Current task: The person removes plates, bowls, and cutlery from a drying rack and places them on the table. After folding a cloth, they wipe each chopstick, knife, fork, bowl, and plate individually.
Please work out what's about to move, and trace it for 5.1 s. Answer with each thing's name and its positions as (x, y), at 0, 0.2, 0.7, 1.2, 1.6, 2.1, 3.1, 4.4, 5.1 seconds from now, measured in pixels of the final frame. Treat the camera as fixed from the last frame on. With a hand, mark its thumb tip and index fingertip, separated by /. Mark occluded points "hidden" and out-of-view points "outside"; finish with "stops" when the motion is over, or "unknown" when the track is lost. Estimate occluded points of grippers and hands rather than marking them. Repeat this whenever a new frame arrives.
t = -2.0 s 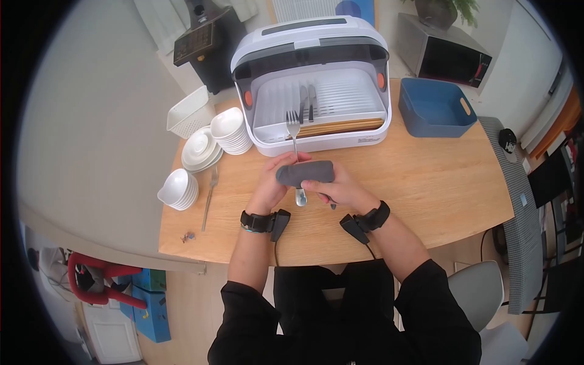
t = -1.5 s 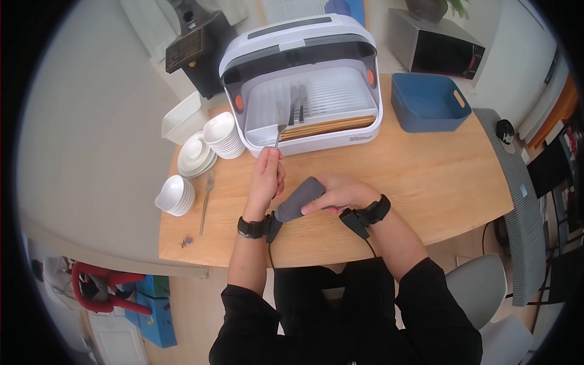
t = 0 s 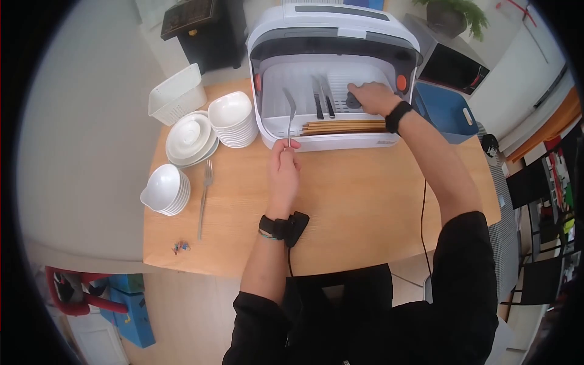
folded gray cloth: (353, 99) (358, 74) (427, 83) (404, 105) (276, 100) (331, 85) (310, 188) (332, 189) (330, 191)
metal fork: (290, 126) (289, 125) (290, 123) (286, 123) (271, 130) (261, 127) (225, 189) (311, 85) (317, 91)
left hand: (289, 149)/(299, 148) (287, 148)/(297, 147) (287, 147)/(298, 146) (286, 146)/(295, 146) (275, 143)/(284, 141) (268, 146)/(276, 143) (226, 212)/(225, 202) (310, 96)/(303, 96) (316, 110)/(314, 100)
right hand: (362, 96)/(352, 84) (367, 78)/(364, 65) (431, 91)/(436, 80) (415, 118)/(411, 98) (296, 106)/(283, 92) (338, 96)/(338, 82) (316, 201)/(309, 183) (339, 200)/(329, 191) (338, 201)/(327, 191)

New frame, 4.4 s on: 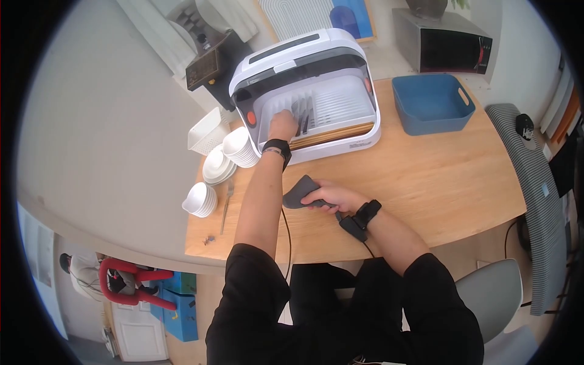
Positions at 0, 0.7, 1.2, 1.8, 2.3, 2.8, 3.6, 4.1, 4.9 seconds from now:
metal fork: (226, 205) (226, 205) (226, 205) (226, 205) (226, 205) (226, 205) (226, 205) (226, 205) (229, 191)
left hand: (293, 120)/(290, 120) (291, 131)/(291, 124) (287, 136)/(291, 129) (271, 140)/(273, 130) (124, 323)/(55, 266) (142, 334)/(109, 340) (149, 266)/(136, 293) (144, 231)/(135, 260) (228, 205)/(229, 206)

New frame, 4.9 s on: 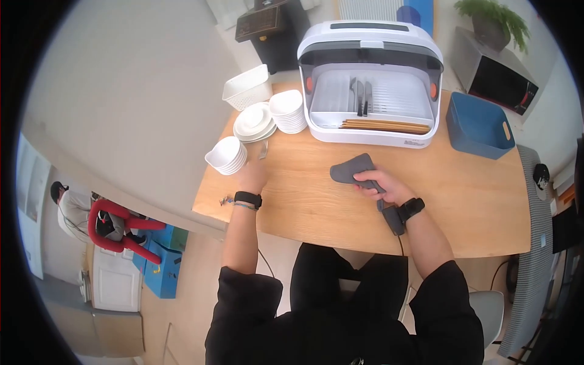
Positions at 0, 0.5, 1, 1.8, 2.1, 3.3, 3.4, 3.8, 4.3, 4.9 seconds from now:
folded gray cloth: (353, 170) (366, 156) (379, 146) (380, 145) (380, 146) (393, 138) (393, 140) (381, 145) (374, 150) (370, 152)
metal fork: (262, 153) (292, 146) (327, 129) (345, 129) (366, 138) (348, 162) (349, 162) (359, 156) (356, 165) (330, 125)
left hand: (258, 168)/(258, 169) (297, 159)/(294, 159) (329, 126)/(329, 123) (346, 131)/(346, 133) (344, 134)/(346, 141) (357, 147)/(361, 146) (354, 146)/(358, 147) (362, 157)/(365, 155) (361, 156)/(369, 159) (333, 134)/(332, 119)
right hand: (357, 178)/(356, 177) (370, 156)/(356, 158) (383, 143)/(370, 149) (381, 144)/(374, 150) (378, 147)/(373, 153) (391, 139)/(386, 144) (388, 143)/(387, 140) (376, 152)/(382, 137) (374, 154)/(381, 142) (371, 156)/(370, 156)

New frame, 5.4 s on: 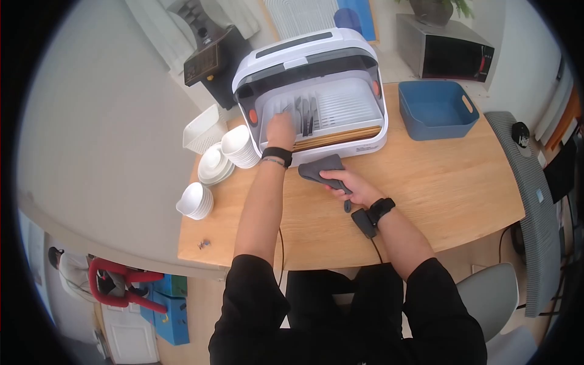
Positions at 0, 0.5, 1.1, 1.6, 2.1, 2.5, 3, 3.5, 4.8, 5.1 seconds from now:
white square bowl: (235, 140) (235, 140) (235, 140) (235, 140) (235, 140) (235, 140) (237, 139) (232, 156) (234, 140) (234, 140)
small white saucer: (212, 161) (212, 161) (212, 161) (212, 161) (212, 161) (212, 161) (212, 161) hidden (212, 159) (201, 148)
left hand: (287, 122)/(287, 120) (291, 122)/(288, 124) (290, 131)/(285, 131) (308, 133)/(302, 132) (303, 125)/(299, 120) (283, 127)/(283, 126) (227, 146)/(216, 145) (218, 159)/(216, 161) (217, 168)/(217, 165) (205, 162)/(203, 156)

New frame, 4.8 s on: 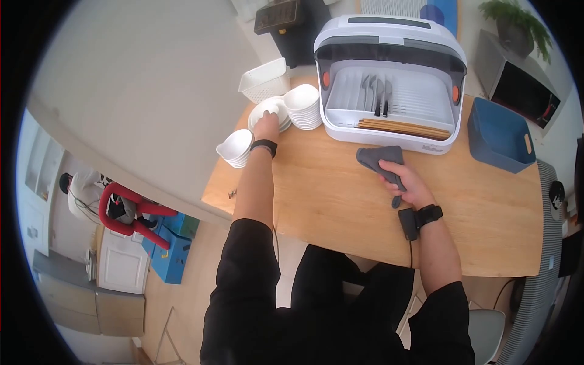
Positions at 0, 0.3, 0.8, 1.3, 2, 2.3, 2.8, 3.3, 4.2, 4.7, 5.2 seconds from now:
folded gray cloth: (381, 160) (381, 159) (389, 154) (390, 151) (387, 153) (397, 148) (384, 160) (384, 161) (390, 156) (405, 145) (379, 166)
small white saucer: (267, 110) (260, 96) (349, 174) (368, 159) (378, 141) (379, 154) (372, 137) (368, 133) (384, 141) (373, 144) (361, 137)
left hand: (272, 121)/(271, 118) (261, 111)/(262, 104) (330, 189)/(342, 180) (359, 161)/(362, 154) (353, 123)/(378, 131) (363, 126)/(380, 138) (351, 126)/(373, 135) (347, 123)/(365, 123) (375, 137)/(392, 145) (360, 126)/(390, 133) (340, 122)/(363, 112)
right hand: (382, 162)/(383, 165) (383, 161)/(384, 165) (394, 155)/(390, 161) (391, 154)/(390, 159) (381, 161)/(388, 141) (392, 155)/(399, 136) (377, 170)/(380, 150) (381, 172)/(383, 154) (384, 166)/(388, 146) (399, 151)/(407, 139) (373, 175)/(375, 158)

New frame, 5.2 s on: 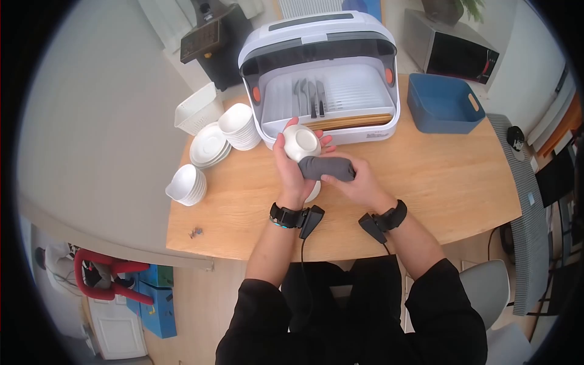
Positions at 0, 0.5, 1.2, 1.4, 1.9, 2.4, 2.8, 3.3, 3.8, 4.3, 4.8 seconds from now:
folded gray cloth: (327, 168) (334, 155) (330, 155) (331, 155) (329, 156) (329, 157) (328, 158) (329, 157) (333, 152) (346, 137) (325, 157)
small white saucer: (301, 143) (315, 147) (270, 125) (267, 104) (287, 103) (274, 101) (271, 102) (271, 94) stops
small white saucer: (310, 190) (310, 190) (310, 190) (310, 190) (310, 190) (310, 190) (310, 190) (310, 190) (303, 176) (323, 154) (287, 150)
left hand: (276, 134)/(298, 119) (297, 133)/(323, 122) (251, 111)/(270, 110) (262, 91)/(270, 95) (284, 111)/(283, 105) (272, 104)/(268, 91) (272, 118)/(268, 115) (276, 136)/(274, 129) (305, 185)/(296, 174) (319, 142)/(330, 139) (265, 138)/(296, 127)
right hand: (323, 179)/(321, 161) (330, 162)/(333, 145) (331, 160)/(331, 160) stops

